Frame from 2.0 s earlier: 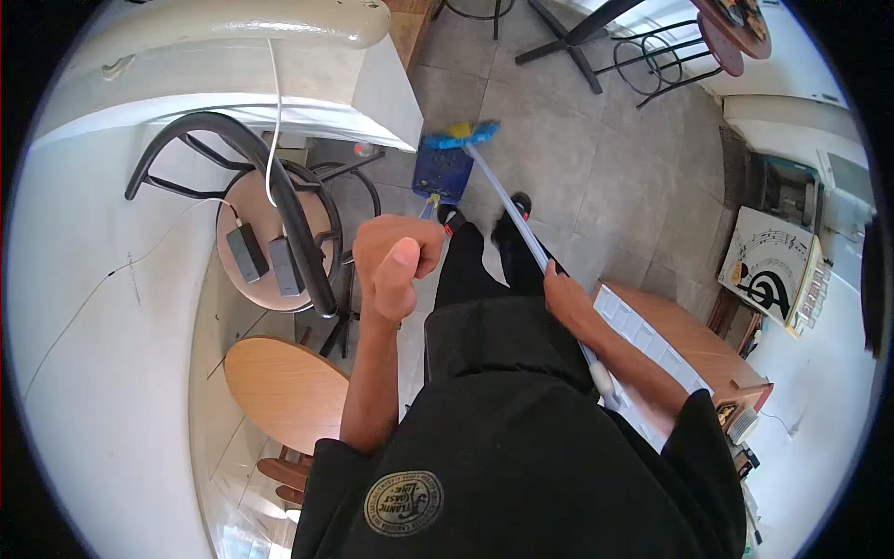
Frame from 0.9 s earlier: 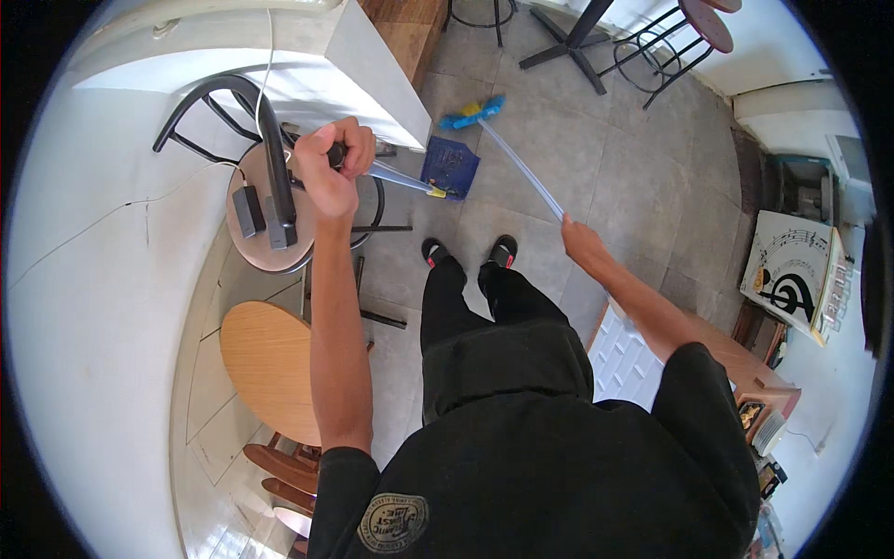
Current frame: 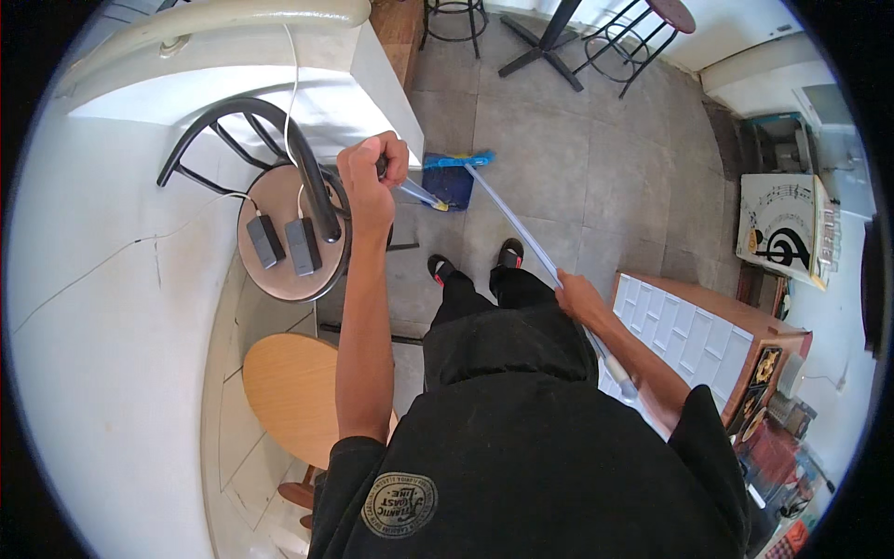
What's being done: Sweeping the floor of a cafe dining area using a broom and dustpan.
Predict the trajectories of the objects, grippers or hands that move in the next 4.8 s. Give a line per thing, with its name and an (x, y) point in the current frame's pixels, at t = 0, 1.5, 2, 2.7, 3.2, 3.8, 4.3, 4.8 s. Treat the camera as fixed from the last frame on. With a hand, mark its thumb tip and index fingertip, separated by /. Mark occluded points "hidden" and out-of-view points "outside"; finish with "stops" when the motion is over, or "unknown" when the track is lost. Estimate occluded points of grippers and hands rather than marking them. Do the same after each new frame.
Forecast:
blue broom with long pale handle: (524, 233) (520, 209) (491, 194) (516, 162) (491, 235) (504, 194) (493, 260) (583, 186)
dark blue long-handled dustpan: (440, 196) (395, 213) (394, 214) (394, 216) (377, 216) (377, 219) (376, 222) (389, 223)
left hand: (371, 139)/(385, 175) (395, 255)/(400, 277) unknown
right hand: (559, 287)/(561, 273) (554, 260)/(556, 249) (516, 253)/(518, 245) (539, 207)/(539, 201) (528, 299)/(531, 282) (522, 242)/(528, 235) (532, 315)/(535, 297) (602, 224)/(601, 230)

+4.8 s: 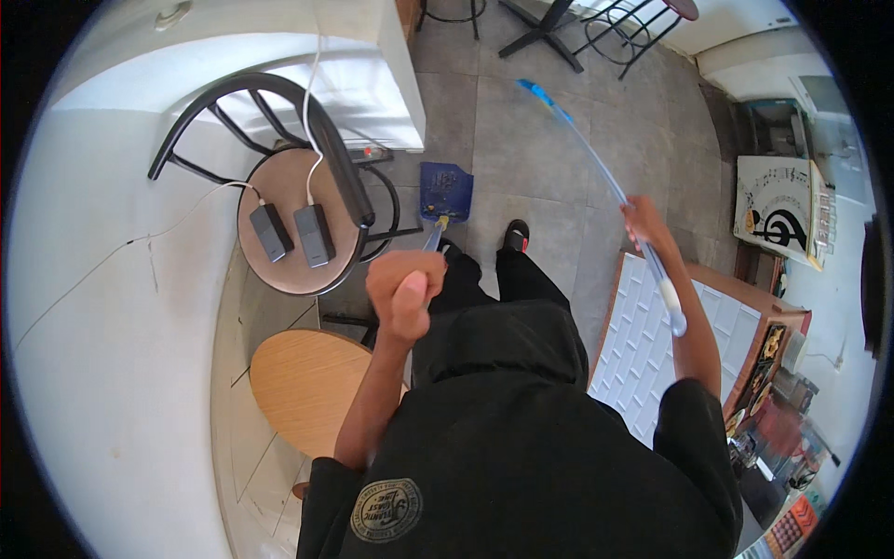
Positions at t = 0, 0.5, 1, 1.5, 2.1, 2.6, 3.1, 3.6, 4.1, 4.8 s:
blue broom with long pale handle: (603, 170) (588, 182) (556, 229) (548, 146) (525, 150) (544, 227) (560, 226) (540, 277) (526, 266) (512, 279)
dark blue long-handled dustpan: (444, 207) (495, 200) (488, 202) (485, 211) (469, 219) (558, 316) (593, 388) (520, 415) (477, 422) (458, 421)
left hand: (417, 273)/(420, 292) (461, 317)/(454, 329) (487, 298)/(471, 310) (494, 302)/(479, 311) (510, 309)/(494, 313) (505, 413)/(494, 409) (534, 494)/(526, 477) (496, 482)/(492, 470) (465, 479)/(461, 470) (439, 478)/(436, 468)
right hand: (624, 208)/(622, 214) (575, 212)/(578, 219) (593, 300)/(591, 288) (556, 174)/(558, 170) (540, 187)/(543, 173) (571, 276)/(568, 261) (575, 261)/(576, 254) (572, 322)/(574, 316) (555, 310)/(558, 304) (546, 324)/(548, 312)

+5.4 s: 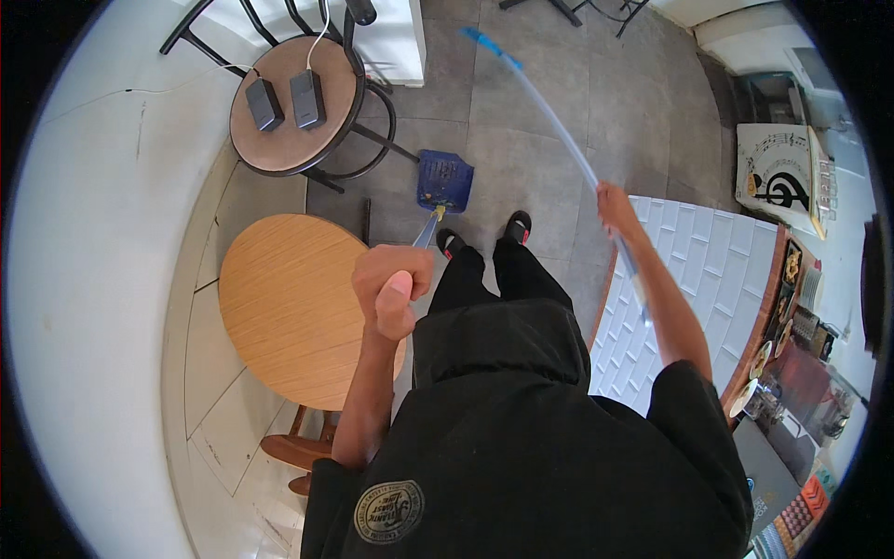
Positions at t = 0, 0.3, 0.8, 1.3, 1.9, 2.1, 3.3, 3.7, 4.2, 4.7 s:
blue broom with long pale handle: (567, 141) (579, 123) (520, 225) (518, 187) (549, 201) (552, 182) (517, 190) (551, 228) (644, 226) (608, 247)
dark blue long-handled dustpan: (441, 200) (439, 198) (420, 187) (417, 189) (406, 190) (402, 191) (441, 192) (474, 196) (531, 207) (542, 213)
left hand: (404, 274)/(405, 289) (406, 255)/(405, 275) (410, 236)/(407, 259) (414, 250)/(408, 268) unknown
right hand: (598, 187)/(595, 197) (587, 153)/(593, 155) (558, 279)/(555, 262) (537, 235)/(540, 228) (585, 270)/(579, 243) (588, 251)/(580, 235) (551, 238)/(549, 241) (586, 299)/(580, 295) (636, 267)/(643, 264) (618, 294)/(620, 290)

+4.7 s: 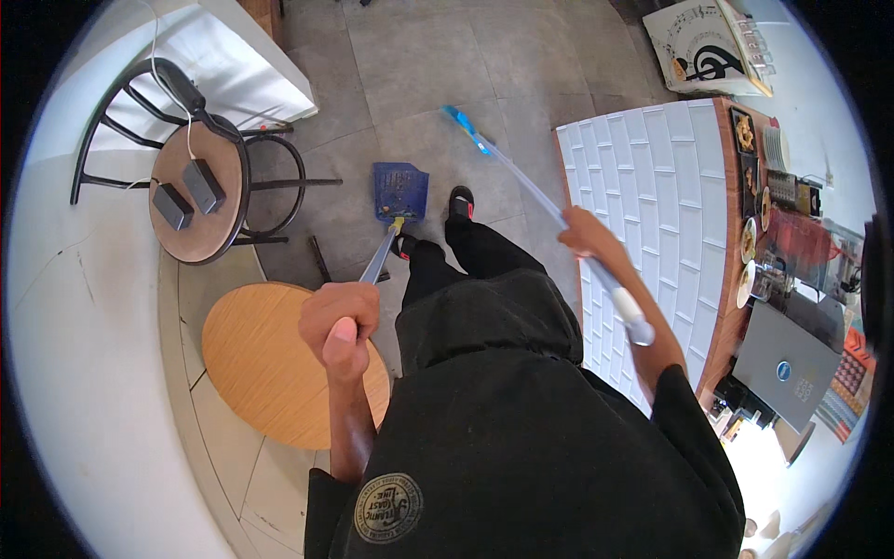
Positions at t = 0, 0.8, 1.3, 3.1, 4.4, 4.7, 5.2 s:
blue broom with long pale handle: (536, 193) (488, 221) (536, 156) (460, 213) (362, 156) (352, 154) (422, 141)
dark blue long-handled dustpan: (398, 212) (374, 222) (339, 263) (322, 298) (432, 243) (421, 225) (442, 319)
left hand: (344, 320)/(357, 330) (381, 316)/(381, 323) (346, 384)/(364, 380) (381, 376)/(383, 377) (552, 463)/(566, 428) (551, 454)/(565, 420) (506, 451)/(526, 422)
right hand: (565, 236)/(568, 230) (516, 262)/(519, 253) (564, 190)/(569, 185) (555, 268)/(550, 262) (453, 136)/(434, 130) (433, 137)/(407, 131) (536, 143)/(514, 129)

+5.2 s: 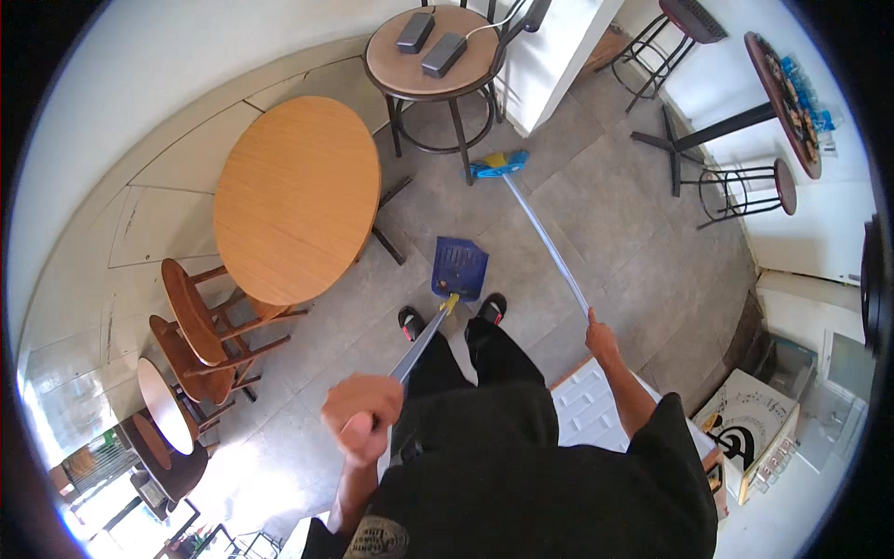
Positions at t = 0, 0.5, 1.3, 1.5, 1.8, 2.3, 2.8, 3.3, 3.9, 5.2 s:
blue broom with long pale handle: (543, 235) (525, 305) (474, 233) (472, 242) (470, 262) (466, 260) (462, 282) (478, 314) (453, 288) (525, 265)
dark blue long-handled dustpan: (454, 291) (368, 335) (364, 359) (361, 361) (365, 355) (368, 355) (343, 362) (314, 364) (328, 391) (357, 414)
left hand: (354, 416)/(379, 427) (317, 424)/(329, 426) (301, 447)/(324, 452) (299, 445)/(323, 449) (298, 442)/(321, 446) (293, 451)/(321, 452) (300, 450)/(314, 452) (288, 452)/(300, 453) (281, 467)/(287, 465) (297, 468)/(302, 464)
right hand: (590, 330)/(591, 306) (554, 403)/(564, 381) (498, 295)/(506, 280) (507, 311)/(512, 294) (517, 337)/(519, 316) (506, 335)/(511, 316) (506, 353)/(516, 350) (530, 386)/(536, 377) (497, 350)/(506, 349) (509, 298)/(512, 306)

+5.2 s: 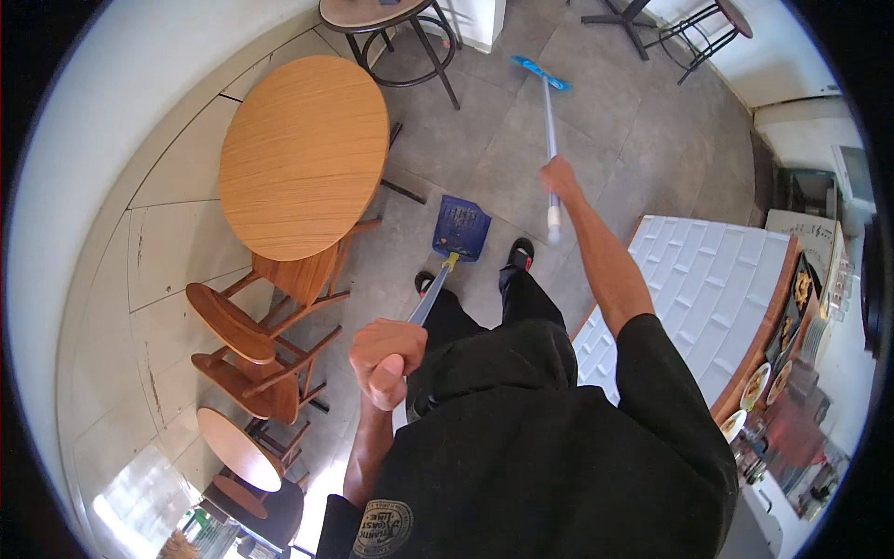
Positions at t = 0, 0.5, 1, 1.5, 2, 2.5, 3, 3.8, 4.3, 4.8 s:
blue broom with long pale handle: (550, 134) (489, 259) (483, 227) (494, 248) (535, 267) (498, 244) (463, 308) (471, 233) (505, 289) (558, 228)
dark blue long-handled dustpan: (455, 249) (328, 271) (320, 276) (318, 288) (313, 295) (313, 290) (302, 290) (296, 305) (294, 319) (340, 362)
left hand: (398, 353)/(402, 366) (313, 346)/(323, 352) (308, 348)/(314, 351) (300, 397)/(302, 394) (302, 384)/(307, 383) (308, 358)/(316, 359) (299, 345)/(312, 348) (270, 401)/(287, 401) (271, 414)/(279, 411) (307, 449)/(313, 445)
right hand: (548, 170)/(554, 178) (511, 327)/(521, 318) (498, 279)/(510, 285) (535, 322)/(541, 314) (562, 354)/(570, 347) (494, 292)/(503, 288) (492, 385)/(501, 372) (509, 298)/(509, 273) (550, 385)/(555, 359) (578, 279)/(584, 264)

